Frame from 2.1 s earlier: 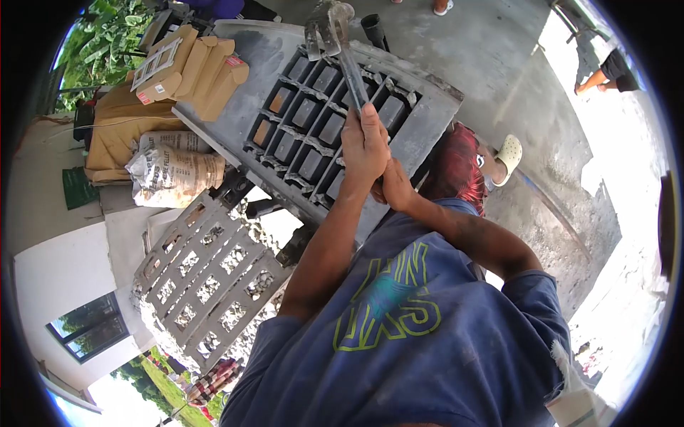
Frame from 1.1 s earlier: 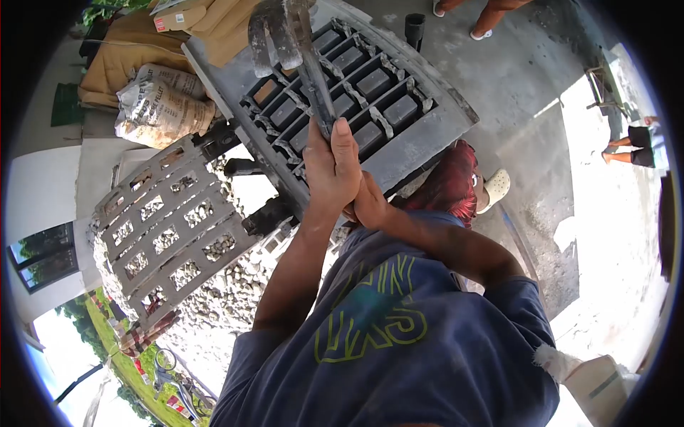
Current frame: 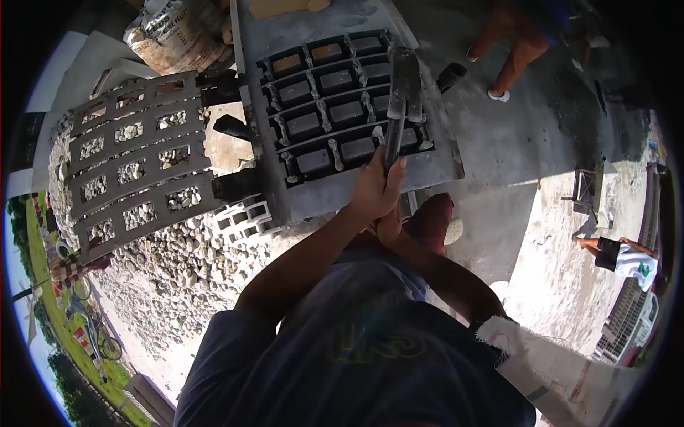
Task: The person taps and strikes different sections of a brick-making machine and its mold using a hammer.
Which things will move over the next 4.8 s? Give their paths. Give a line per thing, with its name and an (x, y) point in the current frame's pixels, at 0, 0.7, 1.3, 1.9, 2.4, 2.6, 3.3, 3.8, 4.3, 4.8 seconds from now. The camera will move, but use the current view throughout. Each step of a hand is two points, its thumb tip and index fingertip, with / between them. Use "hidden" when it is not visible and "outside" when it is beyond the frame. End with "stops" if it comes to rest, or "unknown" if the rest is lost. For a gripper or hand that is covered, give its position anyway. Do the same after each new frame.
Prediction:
metal claw hammer: (394, 130) (382, 132) (387, 121) (372, 138) (353, 131) (322, 142) (335, 108) (361, 97) (371, 108) (274, 128)
left hand: (400, 162)/(391, 164) (389, 155)/(389, 171) (400, 157)/(396, 184) (372, 173)/(381, 187) (338, 168)/(357, 178) (327, 156)/(344, 174) (325, 155)/(342, 164) (344, 150)/(348, 152) (344, 156)/(344, 159) (281, 164)/(295, 172)
right hand: (393, 192)/(370, 214) (388, 193)/(369, 215) (389, 192)/(366, 202) (376, 201)/(357, 210) (357, 204)/(344, 210) (351, 200)/(342, 222) (346, 187)/(329, 200) (345, 187)/(335, 190) (357, 183)/(336, 208) (315, 189)/(308, 218)

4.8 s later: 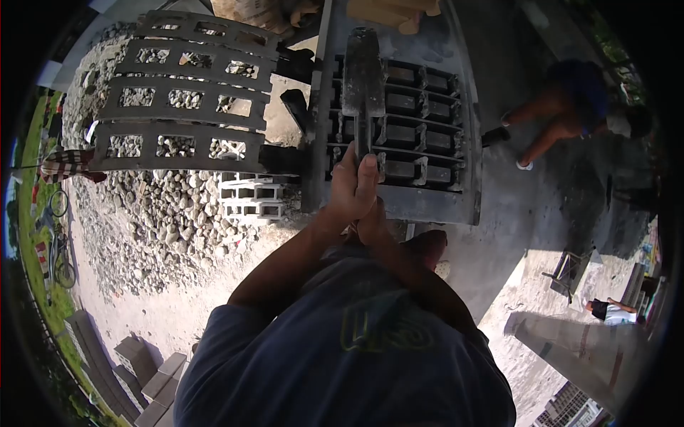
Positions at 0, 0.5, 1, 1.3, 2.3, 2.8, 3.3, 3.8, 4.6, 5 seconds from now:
metal claw hammer: (363, 123) (350, 115) (398, 127) (383, 143) (337, 160) (340, 185) (332, 186) (305, 189) (308, 164) (310, 186)
left hand: (371, 157)/(371, 168) (357, 148)/(361, 162) (405, 164)/(400, 183) (387, 158)/(387, 181) (343, 177)/(343, 201) (340, 205)/(339, 220) (340, 209)/(337, 220) (329, 213)/(328, 225) (321, 195)/(328, 209) (335, 205)/(347, 219)
right hand: (371, 190)/(352, 213) (360, 184)/(339, 205) (385, 197)/(362, 203) (388, 202)/(369, 222) (340, 215)/(328, 245) (336, 261)/(326, 251) (336, 260)/(336, 261) (315, 264)/(316, 266) (314, 260)/(312, 254) (321, 261)/(321, 261)

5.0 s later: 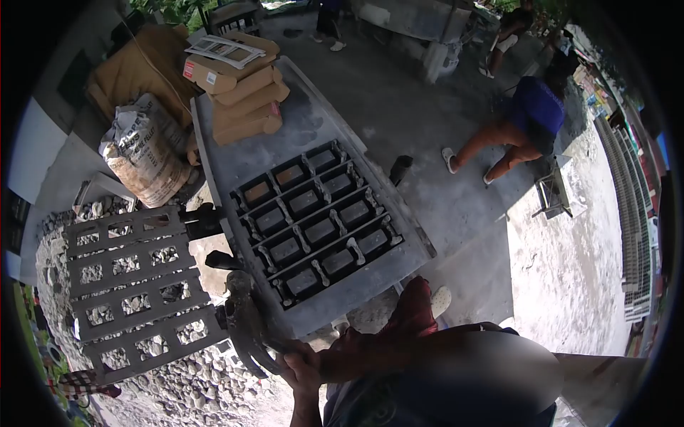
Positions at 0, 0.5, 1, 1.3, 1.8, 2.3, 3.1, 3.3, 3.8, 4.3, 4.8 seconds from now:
metal claw hammer: (263, 337) (267, 317) (266, 315) (283, 303) (276, 309) (297, 319) (337, 305) (311, 285) (322, 281) (364, 244) (353, 253)
left hand: (283, 352)/(306, 349) (280, 330)/(302, 340) (278, 336)/(297, 337) (290, 312)/(307, 321) (288, 317)/(307, 323) (309, 333)/(327, 335) (348, 322)/(359, 328) (325, 307)/(342, 314) (343, 303)/(357, 311) (384, 274)/(389, 285) (372, 278)/(376, 289)
right hand: (313, 384)/(315, 381) (315, 373)/(316, 370) (304, 373)/(303, 367) (317, 367)/(330, 368) (322, 334)/(330, 362) (343, 345)/(351, 364) (344, 338)/(333, 334) (343, 340)/(328, 331) (354, 331)/(341, 334) (386, 303)/(360, 314) (372, 307)/(359, 329)

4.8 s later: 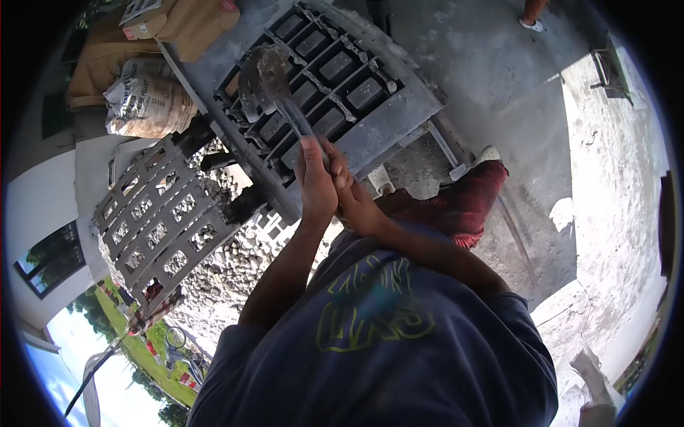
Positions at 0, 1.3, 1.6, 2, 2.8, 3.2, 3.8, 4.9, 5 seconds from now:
metal claw hammer: (293, 115) (379, 111) (358, 78) (314, 46) (371, 61) (367, 58) (341, 35) (311, 42) (300, 23)
left hand: (303, 142)/(329, 152) (374, 123)/(383, 151) (361, 109)/(390, 133) (319, 75)/(361, 98) (363, 87)/(381, 115) (361, 81)/(379, 102) (329, 61)/(353, 83) (313, 42)/(331, 58) (304, 32)/(324, 49)
right hand: (340, 175)/(337, 202) (394, 164)/(382, 202) (393, 165)/(369, 176) (365, 133)/(349, 161) (394, 131)/(379, 171) (389, 127)/(360, 156) (372, 108)/(348, 145) (336, 71)/(331, 110) (330, 61)/(329, 101)

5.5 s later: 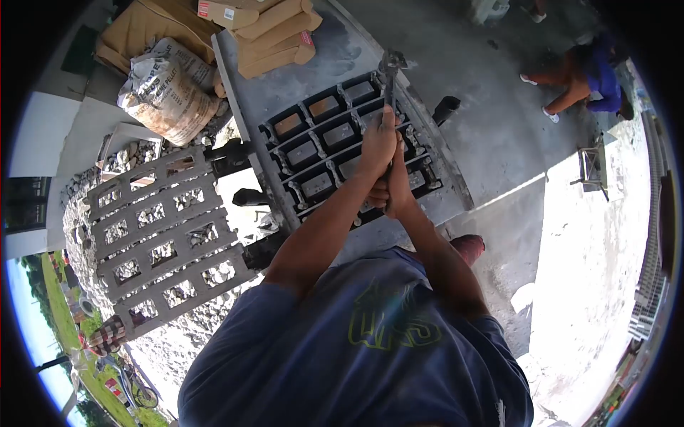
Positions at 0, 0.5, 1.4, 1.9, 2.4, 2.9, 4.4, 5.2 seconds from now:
metal claw hammer: (389, 94) (364, 113) (369, 102) (340, 84) (287, 59) (252, 99) (223, 130) (278, 104)
left hand: (386, 106)/(396, 124) (364, 136)/(378, 155) (366, 120)/(379, 144) (337, 91)/(353, 114) (277, 86)/(315, 103) (257, 122)/(287, 133) (230, 151)/(258, 158) (238, 209)/(218, 193)
right hand: (404, 144)/(386, 180) (386, 174)/(367, 209) (389, 163)/(364, 195) (358, 131)/(334, 151) (323, 128)/(301, 137) (300, 157)/(296, 187) (275, 174)/(282, 207) (258, 194)/(253, 219)

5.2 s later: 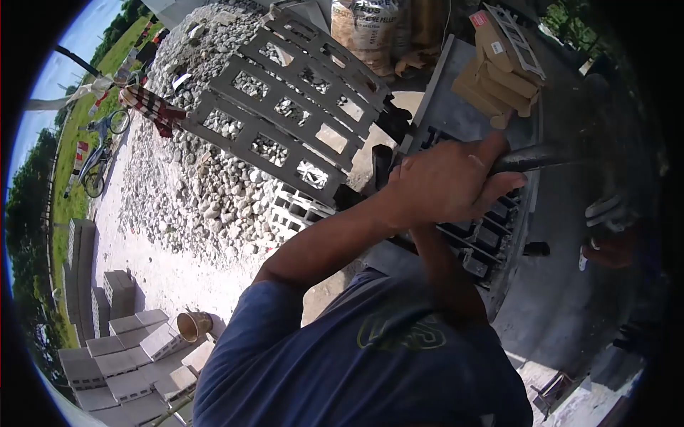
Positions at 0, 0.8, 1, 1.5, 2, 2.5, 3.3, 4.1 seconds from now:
metal claw hammer: (534, 158) (332, 140) (363, 117) (373, 67) (357, 42) (340, 35) (279, 191) (414, 227)
left hand: (510, 180)/(487, 153) (345, 148)/(340, 160) (361, 139)/(349, 148) (369, 86)/(359, 100) (353, 65)/(345, 75) (329, 62)/(323, 76) (288, 211)/(296, 217) (394, 253)/(378, 251)
right hand: (428, 168)/(403, 176) (334, 191)/(317, 197) (338, 184)/(319, 192) (341, 132)/(320, 130) (335, 111)/(317, 107) (324, 109)/(304, 108) (299, 243)/(299, 270) (361, 261)/(346, 275)

